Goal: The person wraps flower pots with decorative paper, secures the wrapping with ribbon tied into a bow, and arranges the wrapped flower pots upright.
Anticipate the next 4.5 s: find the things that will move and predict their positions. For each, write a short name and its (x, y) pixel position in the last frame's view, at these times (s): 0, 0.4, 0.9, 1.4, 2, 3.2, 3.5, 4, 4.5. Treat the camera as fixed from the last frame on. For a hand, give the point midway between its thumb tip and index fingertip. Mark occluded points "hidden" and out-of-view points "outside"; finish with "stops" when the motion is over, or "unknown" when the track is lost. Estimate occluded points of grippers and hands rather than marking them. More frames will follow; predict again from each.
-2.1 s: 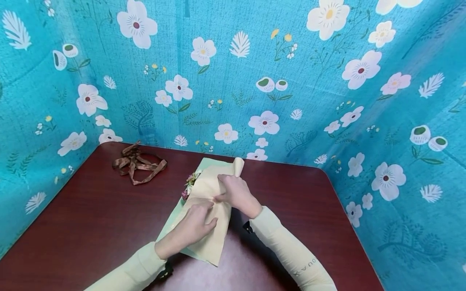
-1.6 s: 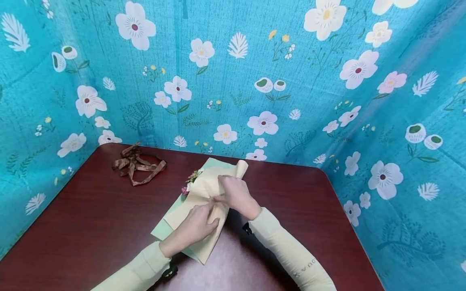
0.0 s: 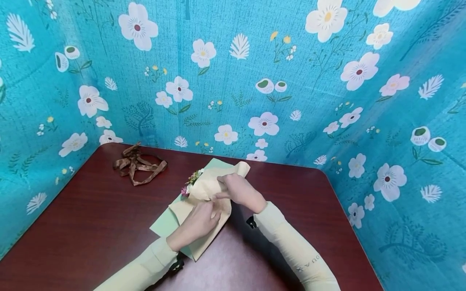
cream and green wrapping paper: (206, 194) (206, 193) (207, 194) (207, 192) (213, 188) (223, 184) stops
small pot of pink and yellow flowers: (191, 183) (191, 182) (191, 182) (193, 180) (202, 172) (223, 166) stops
left hand: (220, 215) (220, 216) (217, 216) (221, 215) (223, 213) (224, 195) (224, 196) (224, 195) (222, 200)
right hand: (222, 195) (220, 189) (219, 190) (221, 191) (226, 193) (238, 195) (237, 190) (239, 200) (237, 198)

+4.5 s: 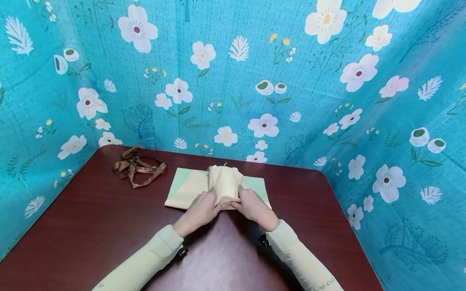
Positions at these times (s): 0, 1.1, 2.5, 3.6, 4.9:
left hand: (221, 202) (222, 202) (222, 195) (223, 200) (181, 180)
right hand: (237, 200) (236, 195) (234, 197) (231, 188) (226, 193)

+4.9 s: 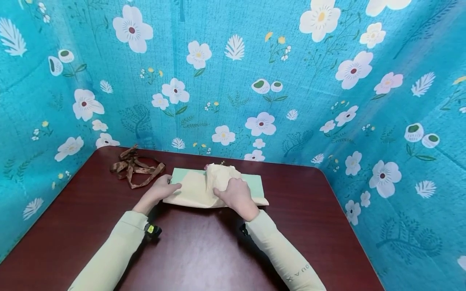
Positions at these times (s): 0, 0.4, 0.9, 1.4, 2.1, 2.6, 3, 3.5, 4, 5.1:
left hand: (179, 180) (172, 181) (179, 192) (180, 193) (193, 190) (206, 196) (204, 199) (207, 197) (208, 186) (214, 176)

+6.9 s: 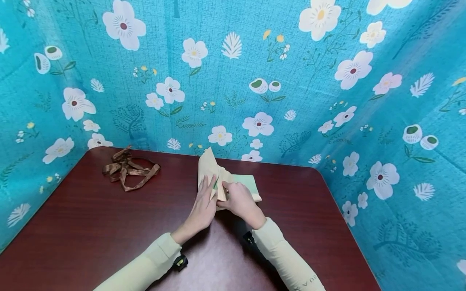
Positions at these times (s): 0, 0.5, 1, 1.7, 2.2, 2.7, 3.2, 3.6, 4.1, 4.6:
cream and green wrapping paper: (219, 182) (217, 177) (219, 179) (219, 178) (222, 179) (224, 182) (226, 182) (225, 182) (229, 184) (230, 184)
left hand: (220, 183) (224, 187) (225, 190) (227, 188) (226, 189) (227, 189) (230, 191) stops
right hand: (223, 198) (222, 196) (222, 195) (223, 197) (225, 198) (228, 201) (230, 202) (242, 193) (248, 192) (249, 190)

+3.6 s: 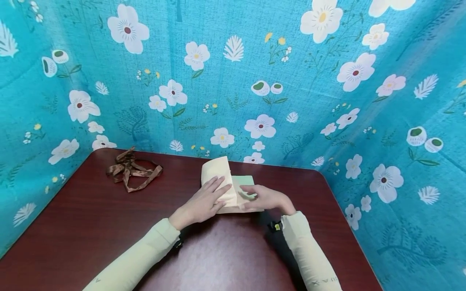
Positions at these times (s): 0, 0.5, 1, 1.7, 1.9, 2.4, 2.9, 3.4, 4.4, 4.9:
cream and green wrapping paper: (227, 184) (231, 186) (231, 186) (235, 187) stops
right hand: (243, 195) (249, 194) (251, 192) (258, 193) (257, 192) (255, 193) (254, 191) (257, 190) (257, 198) (256, 191)

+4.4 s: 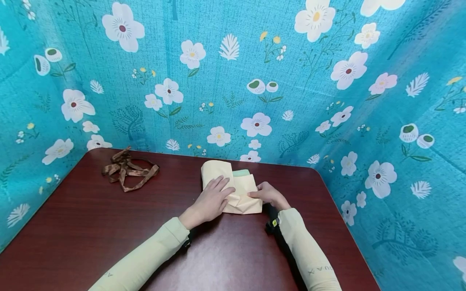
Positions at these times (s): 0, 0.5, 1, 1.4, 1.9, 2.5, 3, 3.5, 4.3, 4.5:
cream and green wrapping paper: (234, 186) (233, 186) (232, 185) (234, 186) (234, 185) (232, 186) (228, 185) (227, 184) stops
right hand: (253, 197) (253, 189) (250, 184) (252, 194) (255, 200) (251, 196) (246, 193) (246, 191) (241, 190) (240, 190)

